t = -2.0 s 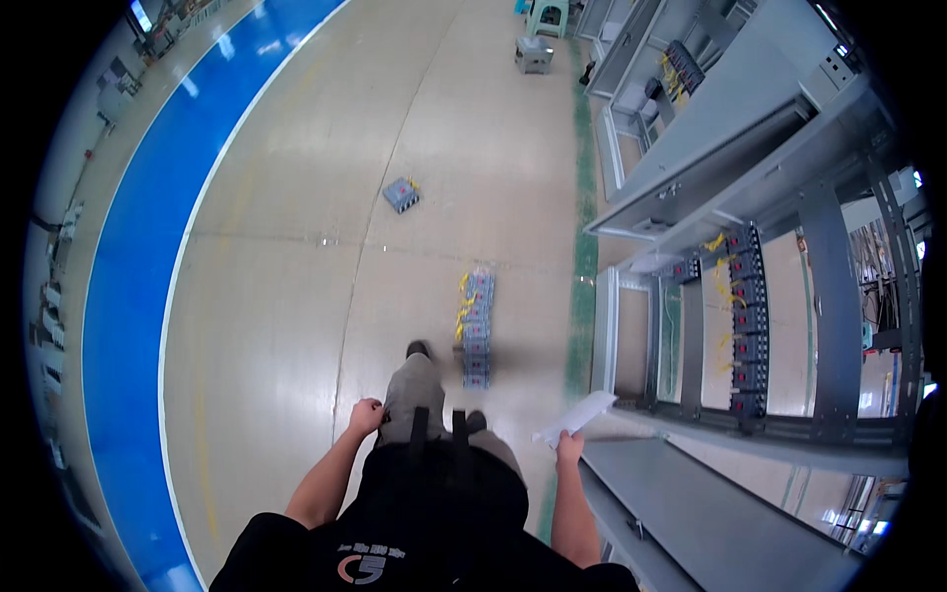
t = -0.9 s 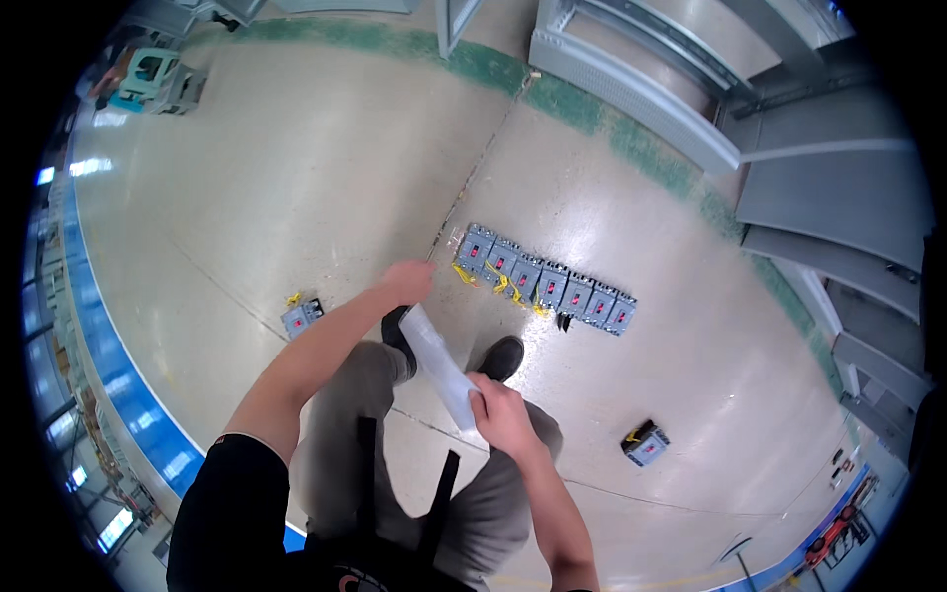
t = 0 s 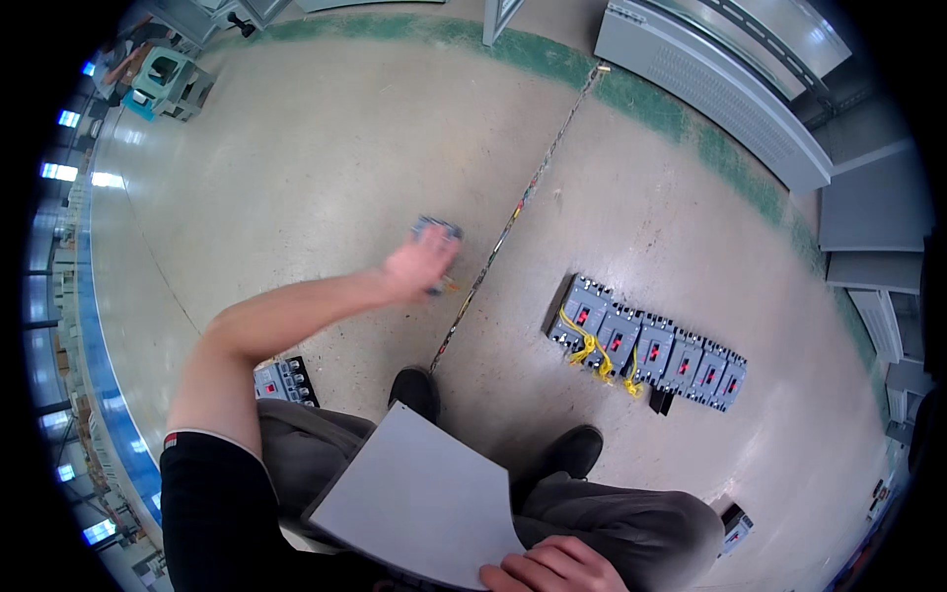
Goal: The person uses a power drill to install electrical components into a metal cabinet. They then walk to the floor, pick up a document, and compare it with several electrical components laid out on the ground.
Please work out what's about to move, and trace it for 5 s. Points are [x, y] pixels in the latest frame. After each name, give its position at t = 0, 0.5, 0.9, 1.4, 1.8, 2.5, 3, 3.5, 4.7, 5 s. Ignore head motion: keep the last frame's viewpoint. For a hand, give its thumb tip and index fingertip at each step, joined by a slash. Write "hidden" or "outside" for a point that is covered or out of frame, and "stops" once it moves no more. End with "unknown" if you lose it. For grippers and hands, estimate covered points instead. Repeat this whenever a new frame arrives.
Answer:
white paper document: [422, 500] [410, 503] [428, 503] [413, 487] [412, 476] [414, 470] hidden hidden [426, 475] [439, 476]
grey circuit breaker with yellow wires: [435, 249] [345, 223] [345, 223] [345, 223] [346, 212] [303, 175] [316, 222] [333, 207] [356, 210] [375, 232]
grey circuit breaker with yellow wires: [582, 312] [582, 312] [582, 317] [408, 222] [399, 227] stops
left hand: [424, 295]/[452, 242] [534, 301]/[544, 289] [578, 313]/[581, 308] [393, 252]/[390, 202] [359, 230]/[330, 229] [307, 175]/[289, 184] [331, 229]/[305, 235] [352, 227]/[326, 236] [392, 198]/[380, 176] [414, 224]/[401, 189]
right hand: outside/[503, 573] outside/[486, 575] outside/[493, 571] outside/[494, 559] [523, 575]/[494, 539] [526, 572]/[495, 535] unknown

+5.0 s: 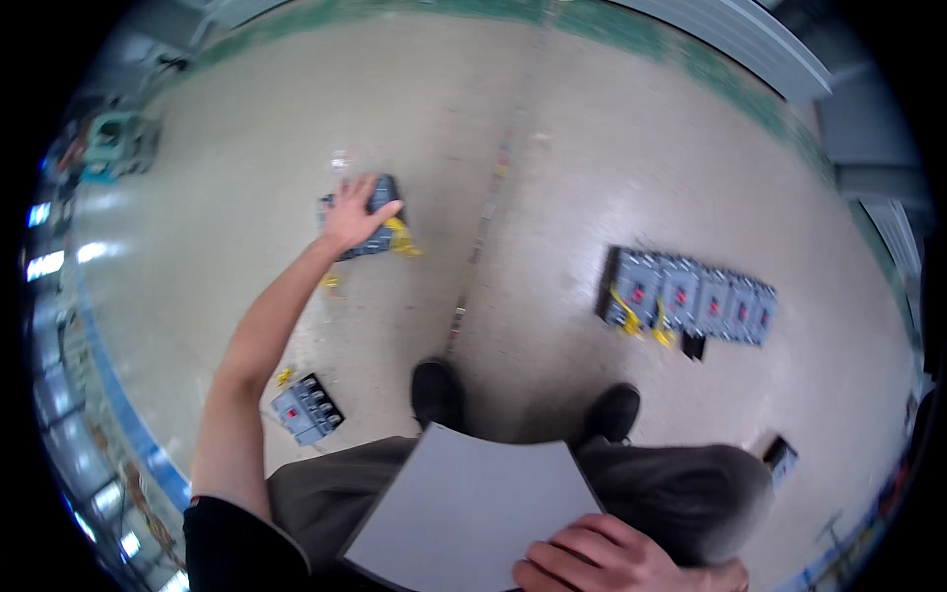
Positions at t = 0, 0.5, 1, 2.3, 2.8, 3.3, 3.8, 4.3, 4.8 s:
white paper document: [466, 511] [538, 527] [553, 520] [550, 535] [581, 521] [569, 521] [502, 532] [511, 547] outside
grey circuit breaker with yellow wires: [373, 216] [353, 233] [307, 251] stops
grey circuit breaker with yellow wires: [633, 290] [633, 290] [638, 286] [364, 250] [342, 262] stops
grey circuit breaker with yellow wires: [679, 295] [679, 295] [679, 295] [679, 295] [685, 299] [661, 279] [560, 321] [565, 311] [427, 281]
left hand: [391, 210]/[368, 177] [357, 239]/[349, 199] [652, 320]/[639, 255] [370, 249]/[351, 215] [652, 316]/[667, 280] [651, 314]/[678, 279] [550, 351]/[560, 293] [555, 333]/[553, 269] [474, 279]/[456, 242]
right hand: outside/[549, 571] outside outside outside outside outside outside outside outside

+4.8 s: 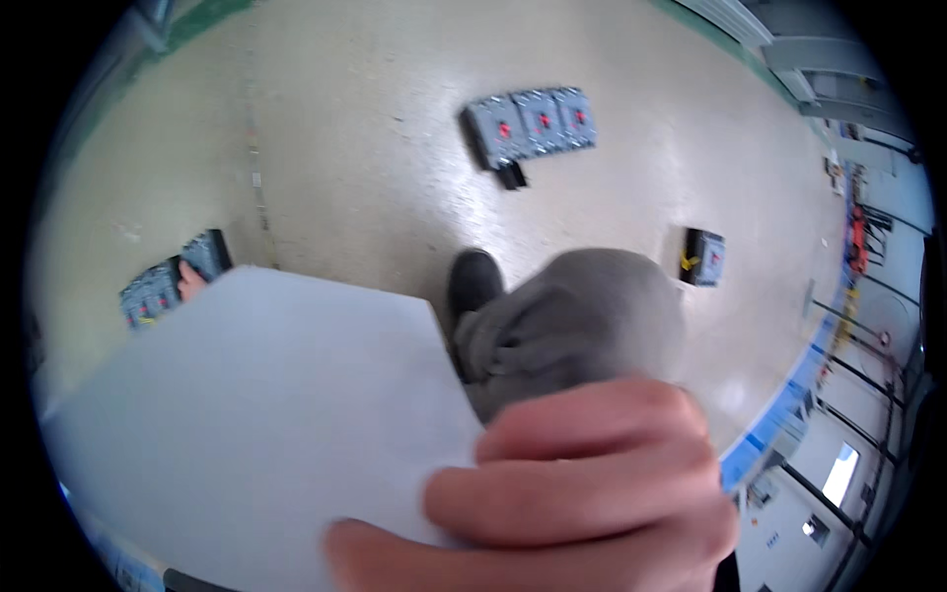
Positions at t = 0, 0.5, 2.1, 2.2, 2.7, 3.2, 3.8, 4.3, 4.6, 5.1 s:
white paper document: [259, 429] [313, 389] [391, 406] [380, 418] [321, 463] [274, 402] [419, 383] [519, 367] [420, 416] [309, 444]
grey circuit breaker with yellow wires: [206, 256] [198, 257] [151, 306] stops
grey circuit breaker with black fins: [497, 132] [497, 132] [438, 144] [428, 151] [323, 203] [219, 257] [168, 296] stops
grey circuit breaker with red switch: [540, 121] [540, 121] [540, 121] [540, 121] [540, 121] [540, 121] [540, 121] [535, 115] [455, 145] [196, 285]
left hand: [276, 237]/[249, 217] [252, 237]/[230, 218] [446, 169]/[451, 136] [435, 177]/[440, 143] [357, 216]/[347, 190] [238, 256]/[210, 240] [325, 166]/[316, 142] [543, 152]/[546, 102] [457, 177]/[469, 147] [206, 301]/[194, 269]
right hand: [490, 482]/[436, 431] [472, 531]/[428, 497] [504, 549]/[383, 577] [484, 538]/[379, 582] [436, 548]/[336, 586] [427, 549]/[319, 570] [505, 565]/[419, 578] [586, 509]/[514, 483] [569, 509]/[469, 492] [497, 520]/[388, 499]

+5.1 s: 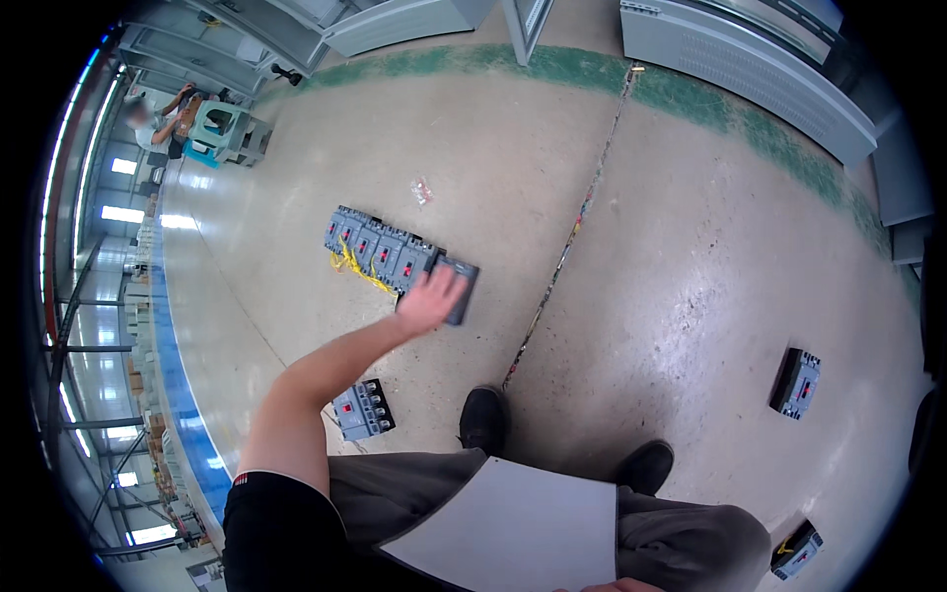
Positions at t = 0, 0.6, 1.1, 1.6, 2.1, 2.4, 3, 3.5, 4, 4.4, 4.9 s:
white paper document: [518, 530] [500, 510] [537, 565] [695, 552] [632, 537] [592, 525] [516, 494] [514, 476] [605, 409] [733, 361] [413, 78]
grey circuit breaker with red switch: [796, 383] [796, 383] [796, 383] [796, 383] [756, 390] [674, 386] [521, 323] [473, 287] stops
left hand: [445, 304]/[458, 276] [636, 354]/[638, 348] [690, 415]/[692, 411] [768, 414]/[784, 390] [736, 419]/[766, 383] [654, 402]/[690, 385] [505, 344]/[528, 311] [469, 300]/[474, 270] [409, 524]/[405, 515] outside [153, 458]/[169, 465]
right hand: outside outside outside outside outside outside outside outside/[582, 586] [716, 430]/[715, 427] unknown

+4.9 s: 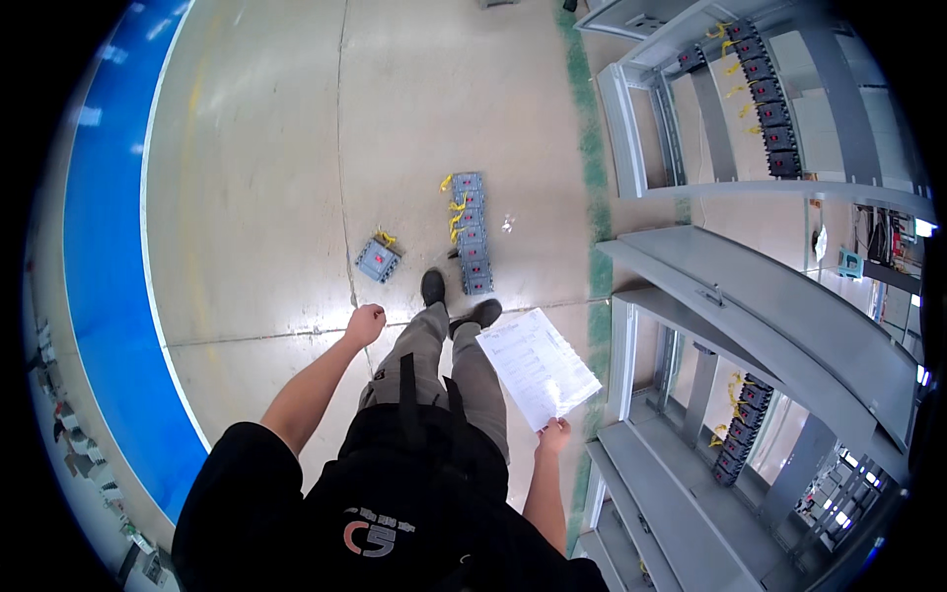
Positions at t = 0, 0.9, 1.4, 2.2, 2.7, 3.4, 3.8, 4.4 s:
white paper document: [537, 367] [567, 266] [565, 268] [557, 146] [532, 107] [490, 99] [488, 78] [517, 12]
left hand: [382, 319]/[382, 319] [367, 247]/[364, 251] [368, 182]/[366, 190] [343, 122]/[345, 130] [327, 60]/[327, 67] [342, 24]/[341, 31] outside outside
right hand: [550, 420]/[555, 417] [577, 323]/[578, 321] [561, 323]/[564, 322] [568, 169]/[567, 170] [519, 142]/[521, 147] [462, 121]/[469, 131] [487, 87]/[492, 97] [481, 20]/[483, 30]

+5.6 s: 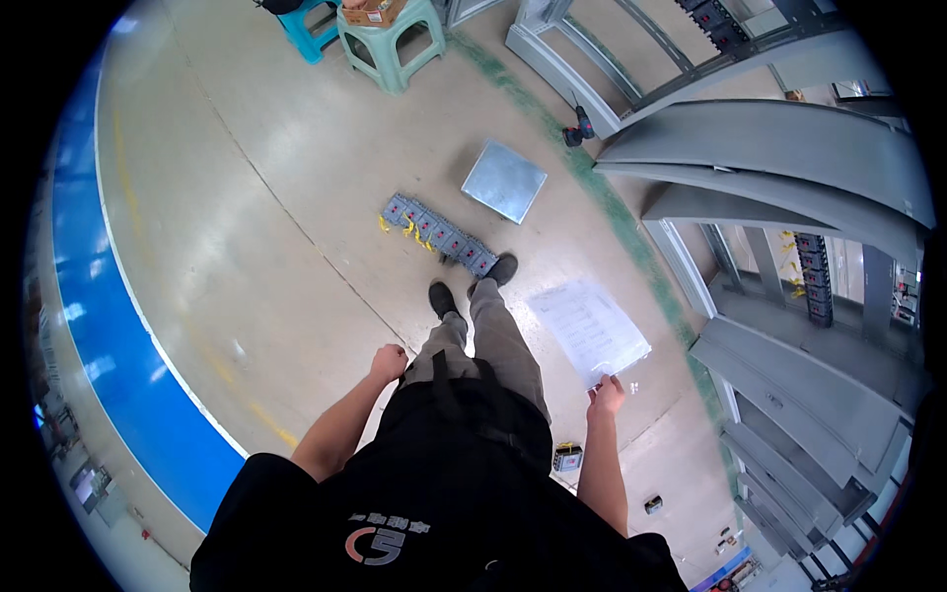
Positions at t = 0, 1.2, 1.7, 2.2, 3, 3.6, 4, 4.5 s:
white paper document: [589, 330] [526, 294] [505, 251] [481, 202] [427, 185] [425, 126] [435, 129] [450, 127]
left hand: [403, 355]/[404, 355] [294, 286]/[297, 290] [299, 249]/[304, 250] [275, 194]/[279, 199] [256, 165]/[262, 170] [253, 164]/[258, 168] [248, 162]/[251, 167] [254, 145]/[257, 149]
right hand: [605, 375]/[606, 370] [531, 337]/[539, 335] [517, 297]/[523, 296] [475, 255]/[483, 257] [434, 190]/[448, 195] [423, 173]/[434, 177] [437, 158]/[446, 164] [459, 155]/[464, 158]

